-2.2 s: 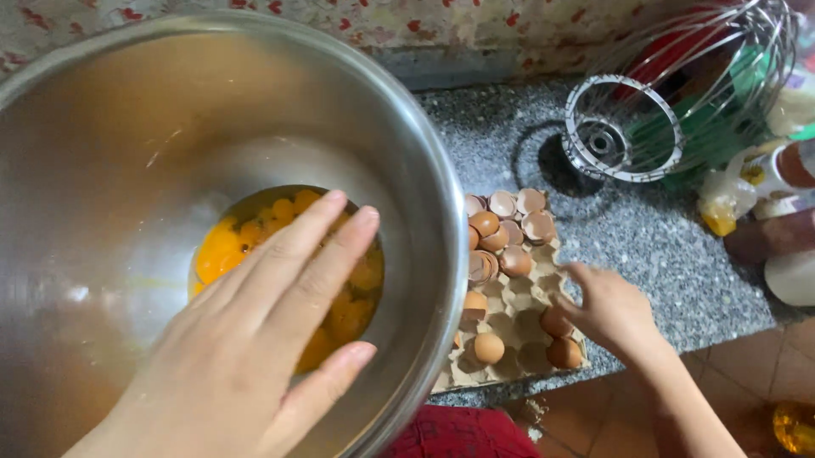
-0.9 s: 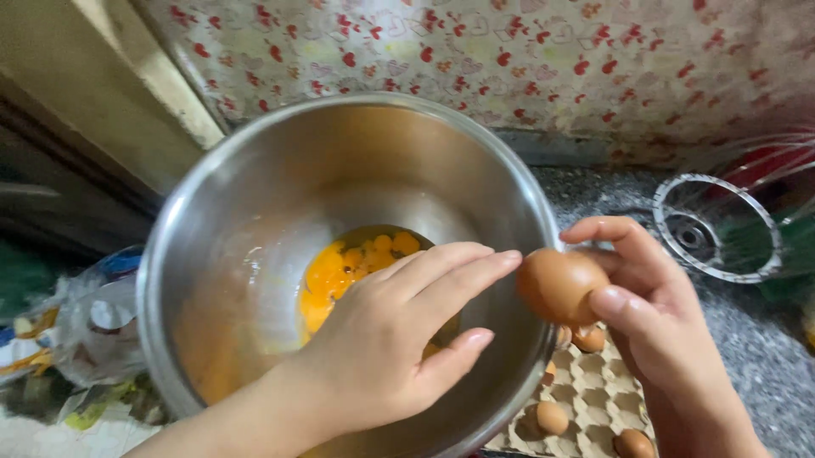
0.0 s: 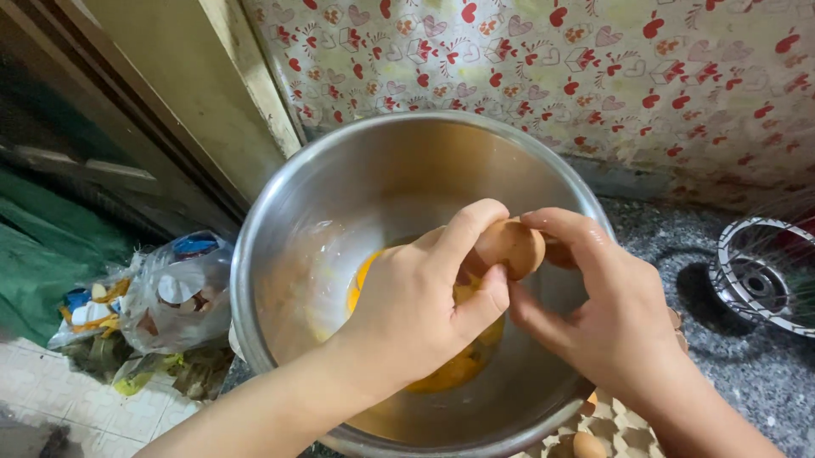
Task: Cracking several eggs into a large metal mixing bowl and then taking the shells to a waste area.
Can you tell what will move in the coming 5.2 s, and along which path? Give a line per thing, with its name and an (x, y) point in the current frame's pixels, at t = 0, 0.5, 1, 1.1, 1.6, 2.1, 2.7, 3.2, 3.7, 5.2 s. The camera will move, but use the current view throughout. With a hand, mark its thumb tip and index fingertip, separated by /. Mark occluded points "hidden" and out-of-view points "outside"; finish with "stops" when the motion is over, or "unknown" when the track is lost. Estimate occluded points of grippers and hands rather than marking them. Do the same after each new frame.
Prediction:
brown egg: (514, 248) (501, 248) (504, 234) (509, 236) (548, 235) (628, 379) (604, 403) stops
brown egg: outside outside outside outside outside outside outside (718, 343) (549, 311) (530, 285)
left hand: (501, 274)/(497, 211) (500, 275)/(498, 219) (489, 286)/(498, 216) (488, 290)/(503, 221) (528, 307)/(528, 215) (508, 376)/(537, 313) (504, 369)/(532, 310) (526, 373)/(552, 324) (539, 358)/(573, 276) (480, 317)/(519, 265)
right hand: (507, 292)/(533, 220) (501, 278)/(515, 221) (535, 265)/(539, 231) (534, 260)/(545, 236) (564, 277)/(596, 212) (650, 399)/(656, 356) outside/(661, 444) (708, 373)/(788, 331) (577, 306)/(564, 271) (592, 311)/(564, 258)

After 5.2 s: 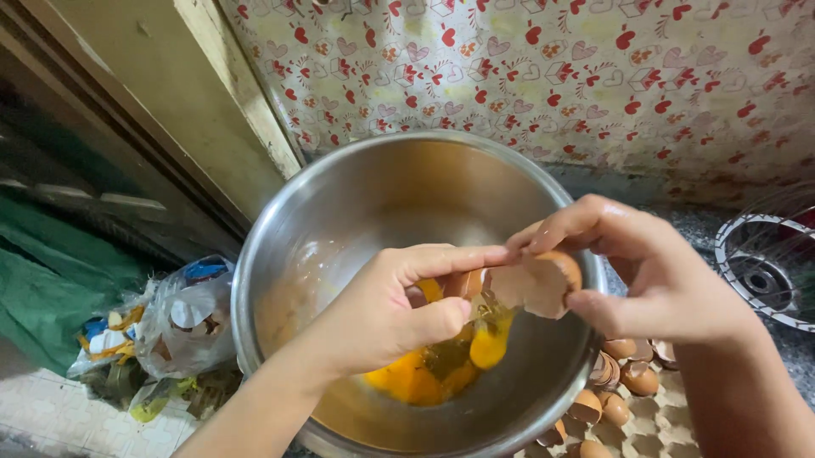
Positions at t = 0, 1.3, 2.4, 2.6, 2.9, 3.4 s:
brown egg: (525, 282) (511, 274) (641, 396) (605, 412) stops
cardboard egg tray: (627, 407) (627, 407) (627, 407) (627, 407) (627, 407) (667, 422)
left hand: (466, 310)/(501, 259) (439, 272)/(457, 194) (481, 315)/(495, 255) outside/(635, 398) outside (567, 376)/(549, 349)
right hand: (574, 298)/(543, 249) (533, 313)/(492, 241) (642, 414)/(682, 355) (654, 412)/(678, 370) (679, 400)/(697, 377) (736, 427)/(747, 392)

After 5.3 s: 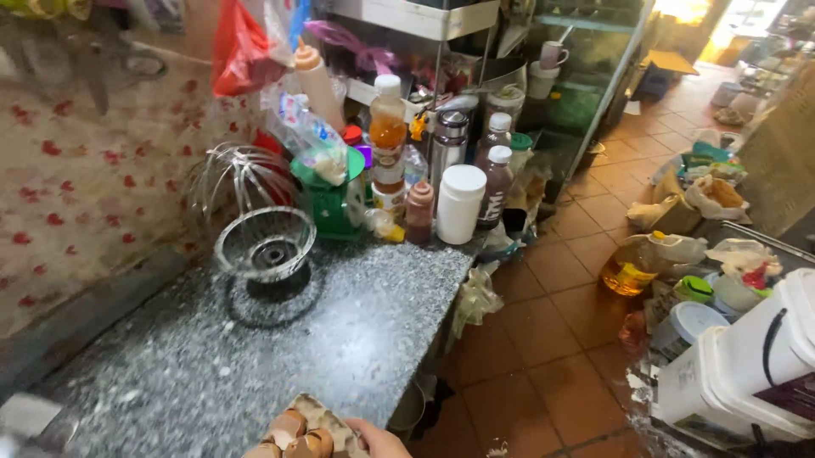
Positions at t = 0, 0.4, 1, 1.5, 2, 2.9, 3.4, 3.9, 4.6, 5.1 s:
cardboard egg tray: (306, 433) outside outside outside outside outside outside outside outside outside
right hand: (353, 448)/(347, 422) outside/(348, 430) outside outside outside outside outside outside outside outside

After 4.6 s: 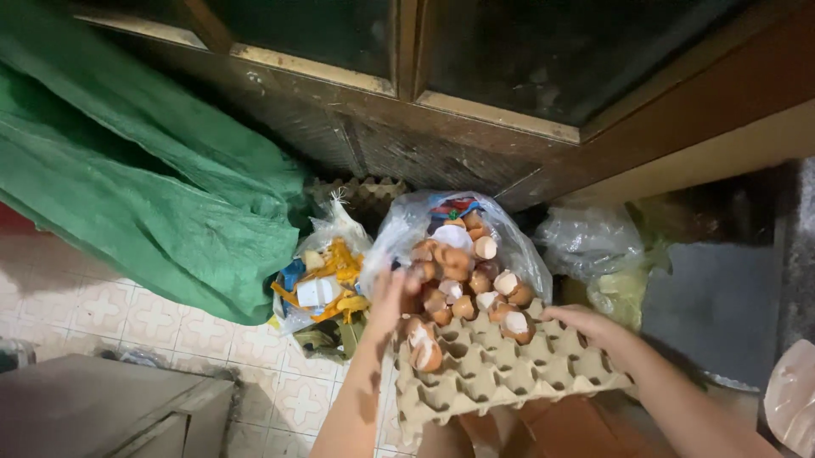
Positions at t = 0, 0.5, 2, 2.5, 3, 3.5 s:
cardboard egg tray: (507, 363) (504, 345) (472, 372) (477, 366) (494, 359) (500, 361)
left hand: (402, 274)/(389, 260) (400, 273)/(404, 255) (483, 298)/(471, 262) (474, 303)/(465, 246) (500, 313)/(500, 293) (506, 329)/(510, 305)
right hand: (545, 316)/(545, 324) (543, 312)/(535, 322) (525, 314)/(522, 321) (529, 311)/(524, 320) (544, 310)/(538, 317) (545, 305)/(537, 310)

